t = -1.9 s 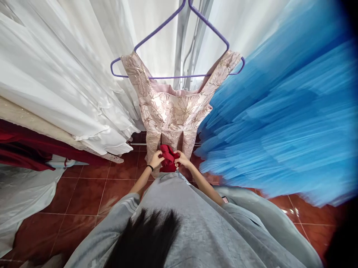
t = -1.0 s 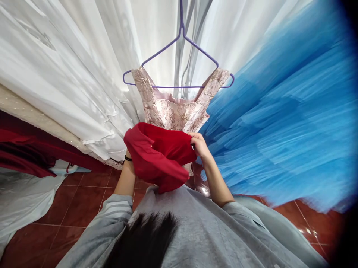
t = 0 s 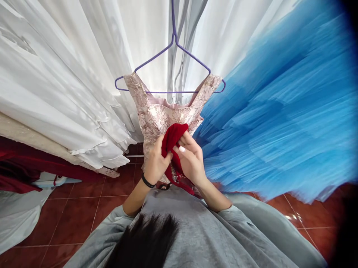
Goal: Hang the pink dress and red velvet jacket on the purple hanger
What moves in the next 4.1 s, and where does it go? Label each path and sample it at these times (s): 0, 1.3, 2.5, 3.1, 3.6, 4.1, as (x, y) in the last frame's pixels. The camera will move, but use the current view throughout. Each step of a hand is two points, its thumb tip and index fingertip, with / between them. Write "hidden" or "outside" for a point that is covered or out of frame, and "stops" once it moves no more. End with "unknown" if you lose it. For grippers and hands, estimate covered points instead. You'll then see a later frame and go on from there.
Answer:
red velvet jacket: (175, 149) (168, 169) (136, 156) (107, 142) (109, 106) (140, 78)
pink dress: (168, 119) (168, 119) (168, 119) (166, 133) (162, 128) (165, 127)
left hand: (169, 150)/(166, 132) (155, 144)/(166, 152) (111, 150)/(110, 148) (81, 70)/(77, 72) (107, 44)/(99, 48) (152, 21)/(144, 45)
right hand: (177, 147)/(174, 125) (162, 145)/(165, 150) (165, 140)/(163, 140) (206, 81)/(206, 73) (203, 91)/(200, 92) (200, 91)/(195, 96)

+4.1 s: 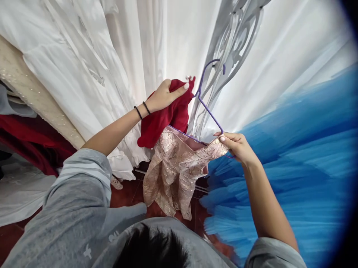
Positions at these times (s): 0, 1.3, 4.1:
red velvet jacket: (167, 115) (163, 140) (190, 141)
pink dress: (176, 162) (175, 196) (175, 196)
left hand: (187, 82)/(176, 94) (175, 101)/(161, 106) (166, 108)/(159, 113)
right hand: (218, 138)/(213, 138) (221, 154)/(224, 151) (205, 148)/(205, 151)

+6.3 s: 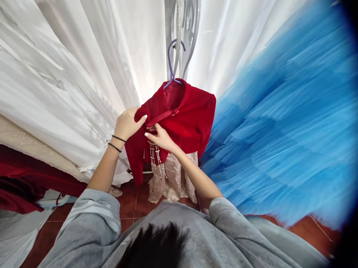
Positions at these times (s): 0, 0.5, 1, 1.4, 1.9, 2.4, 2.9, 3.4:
left hand: (147, 115)/(144, 110) (154, 121)/(155, 120) (153, 120)/(155, 121) (166, 104)/(168, 110) (168, 91)/(173, 91) (128, 129)/(128, 125) unknown
right hand: (145, 132)/(147, 126) (161, 160)/(162, 157) (173, 157)/(178, 161) (174, 122)/(168, 120) (166, 109)/(162, 104) (211, 146)/(220, 143) unknown

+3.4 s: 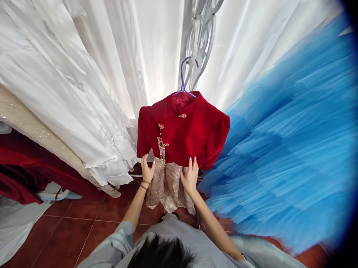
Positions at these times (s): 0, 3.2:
red velvet jacket: (182, 132) (176, 216)
pink dress: (171, 185) (176, 152)
left hand: (154, 161)/(150, 155) (139, 112)/(141, 109)
right hand: (181, 170)/(187, 159) (222, 124)/(222, 118)

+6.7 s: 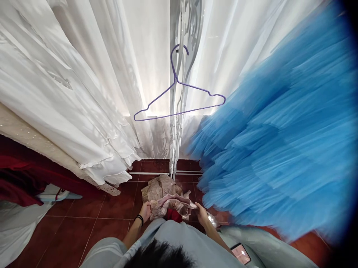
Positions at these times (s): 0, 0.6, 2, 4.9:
pink dress: (167, 198) (166, 178) (187, 149) (167, 145)
left hand: (152, 204)/(154, 204) (143, 157)/(140, 152) (137, 115)/(137, 114) (162, 198)/(162, 198)

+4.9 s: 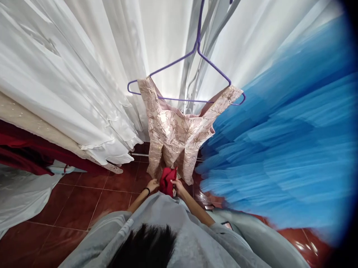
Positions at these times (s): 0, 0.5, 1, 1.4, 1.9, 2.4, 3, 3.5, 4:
red velvet jacket: hidden (179, 175) (187, 177) (198, 174) (156, 178) (176, 165) (157, 170) (112, 168) (103, 127)
pink dress: (176, 134) (176, 134) (176, 134) (176, 134) (176, 134) (176, 134) (176, 134) (176, 134) (176, 145)
left hand: (163, 183)/(162, 182) (178, 178)/(177, 169) (176, 177)/(178, 161) (158, 167)/(153, 166) (159, 172)/(155, 166) (143, 159)/(140, 160) (133, 149)/(133, 151) (88, 128)/(86, 133) (95, 58)/(88, 67)

